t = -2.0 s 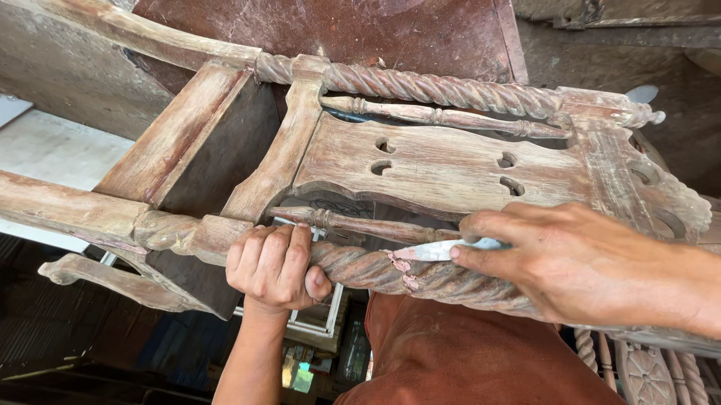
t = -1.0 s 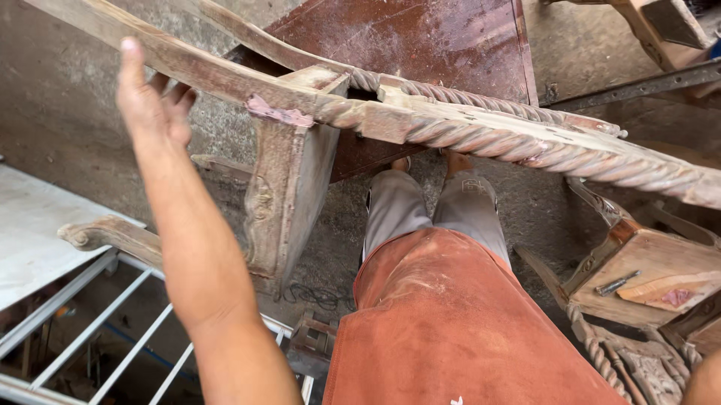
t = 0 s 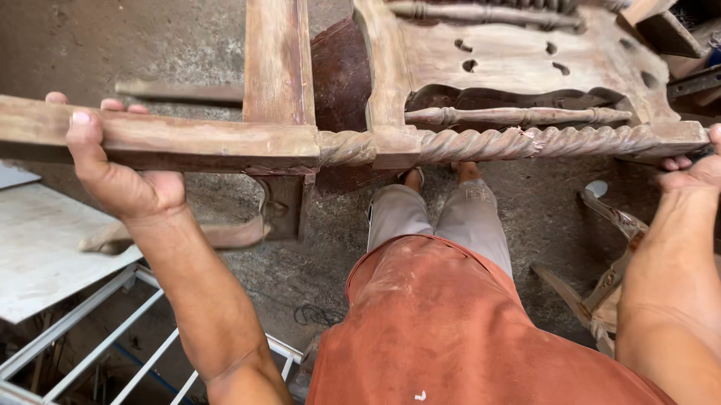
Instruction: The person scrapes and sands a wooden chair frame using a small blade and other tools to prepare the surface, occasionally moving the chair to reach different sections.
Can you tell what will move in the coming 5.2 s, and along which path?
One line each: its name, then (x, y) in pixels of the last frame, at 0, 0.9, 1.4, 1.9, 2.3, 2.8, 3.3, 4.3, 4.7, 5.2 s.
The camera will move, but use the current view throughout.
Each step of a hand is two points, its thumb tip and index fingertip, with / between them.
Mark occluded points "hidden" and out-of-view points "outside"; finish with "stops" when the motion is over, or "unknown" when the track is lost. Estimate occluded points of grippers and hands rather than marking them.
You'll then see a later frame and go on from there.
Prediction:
wooden chair with twisted posts and cut-out back splat: (389, 73) (372, 123) (387, 109) (424, 82) (436, 24) stops
small putty knife blade: hidden (702, 99) (717, 102) (703, 128) (626, 228) (594, 266) (590, 282) (582, 291) (583, 281) (624, 237)
left hand: (89, 121)/(64, 95) (217, 317)/(193, 307) (253, 294)/(233, 267) (265, 282)/(253, 244) (340, 243)/(335, 216) (423, 132)/(427, 103) (386, 112)/(384, 50) (387, 127)/(376, 70) (388, 133)/(379, 73) (406, 153)/(395, 100)
right hand: outside/(701, 128) (665, 90)/(658, 88) (687, 87)/(671, 78) (680, 131)/(665, 132) (618, 242)/(623, 230) (584, 274)/(591, 268) (586, 289)/(601, 279) (580, 297)/(586, 290) (579, 290)/(583, 283) (616, 254)/(623, 243)

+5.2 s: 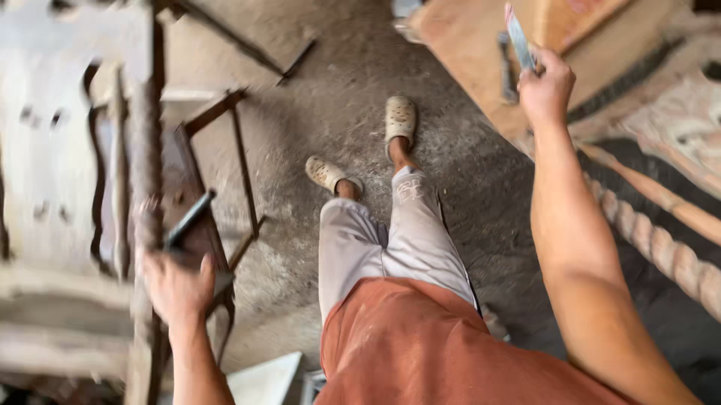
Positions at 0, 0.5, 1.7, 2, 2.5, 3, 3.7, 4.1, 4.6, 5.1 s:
wooden chair with twisted posts and cut-out back splat: (62, 276) (62, 276) (104, 286) (111, 287) (114, 288) (121, 287) stops
small putty knife blade: (520, 45) (269, 164) (176, 178) (166, 187) (172, 175) (185, 177) (185, 172) (179, 179) (176, 170) (188, 179)
left hand: (210, 255)/(154, 247) (214, 252)/(175, 245) (202, 245)/(187, 229) stops
right hand: (532, 73)/(529, 51) (290, 170)/(272, 164) (162, 167)/(167, 174) (151, 177)/(156, 184) (153, 161)/(161, 170) (176, 169)/(175, 174) (182, 163)/(178, 174) (164, 166)/(171, 178) (147, 153)/(165, 162) (180, 168)/(179, 176)

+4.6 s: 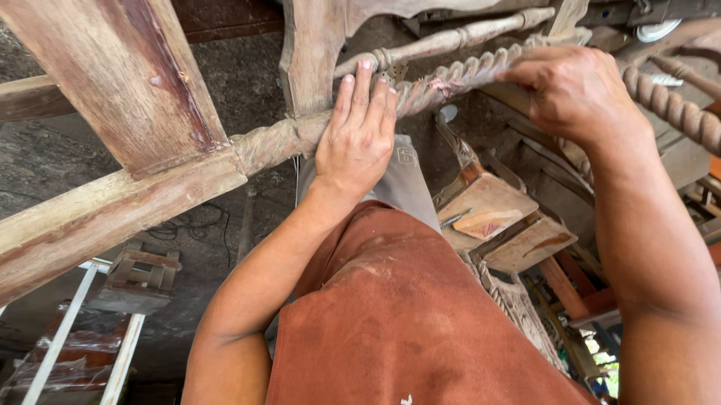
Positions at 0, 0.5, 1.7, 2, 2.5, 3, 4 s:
wooden chair with twisted posts and cut-out back splat: (315, 34) (312, 38) (309, 26) (319, 30) (326, 15) outside (389, 22)
small putty knife blade: (484, 79) (471, 87) (540, 111) (538, 134) (562, 150) (592, 165) (532, 249)
left hand: (385, 118)/(388, 85) (386, 117)/(391, 87) (387, 122)/(399, 91) (389, 125)/(402, 92) (393, 121)/(406, 90) (406, 129)/(420, 91) (413, 93)/(442, 48)
right hand: (543, 84)/(504, 75) (504, 101)/(487, 92) (497, 127)/(495, 115) (488, 150)/(488, 133) (495, 154)/(491, 137) (492, 154)/(497, 139) (491, 223)/(495, 219)

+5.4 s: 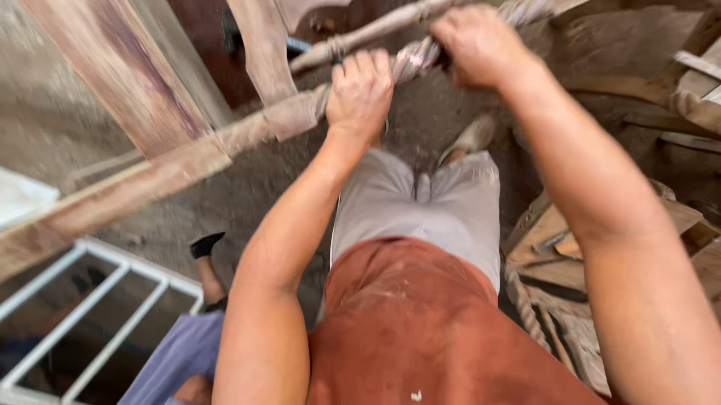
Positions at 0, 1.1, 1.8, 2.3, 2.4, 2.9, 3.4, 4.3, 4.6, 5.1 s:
wooden chair with twisted posts and cut-out back splat: (265, 45) (274, 24) outside outside outside outside outside (360, 54) (370, 46) (381, 47)
small putty knife blade: (554, 261) (554, 261) (554, 261) (554, 261) (554, 261) (679, 247) (630, 212) (543, 150) (525, 164) (483, 157)
left hand: (374, 62)/(368, 56) (371, 61)/(370, 60) (372, 66)/(370, 66) (354, 72)/(351, 71) (334, 55)/(326, 48) (304, 16)/outside (396, 34)/outside (414, 72)/(413, 50) (422, 62)/(414, 45) (425, 53)/(418, 37)
right hand: (448, 56)/(436, 32) (448, 49)/(440, 39) (462, 74)/(449, 39) (498, 255)/(507, 243) (503, 253)/(513, 245) (537, 227)/(540, 225) unknown

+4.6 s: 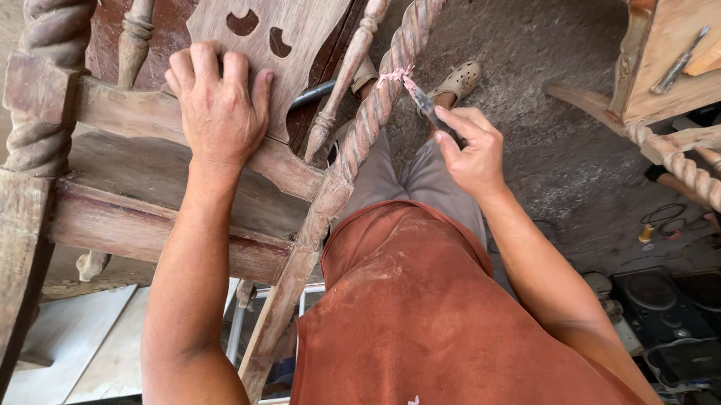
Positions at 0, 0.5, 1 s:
small putty knife blade: (428, 109) (459, 96) (459, 112)
right hand: (438, 132)/(439, 107) (420, 137)/(419, 110) (434, 143)/(433, 118)

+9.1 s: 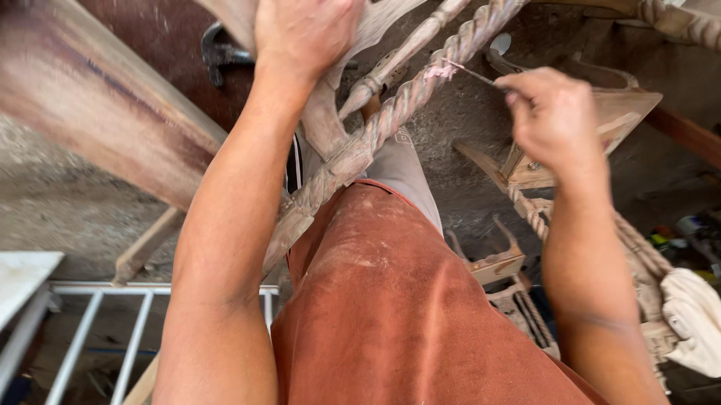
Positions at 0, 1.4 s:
wooden chair with twisted posts and cut-out back splat: (276, 68) (259, 26)
small putty knife blade: (484, 79) (451, 104)
left hand: outside/(340, 6) outside
right hand: (509, 94)/(500, 86) (450, 135)/(459, 110)

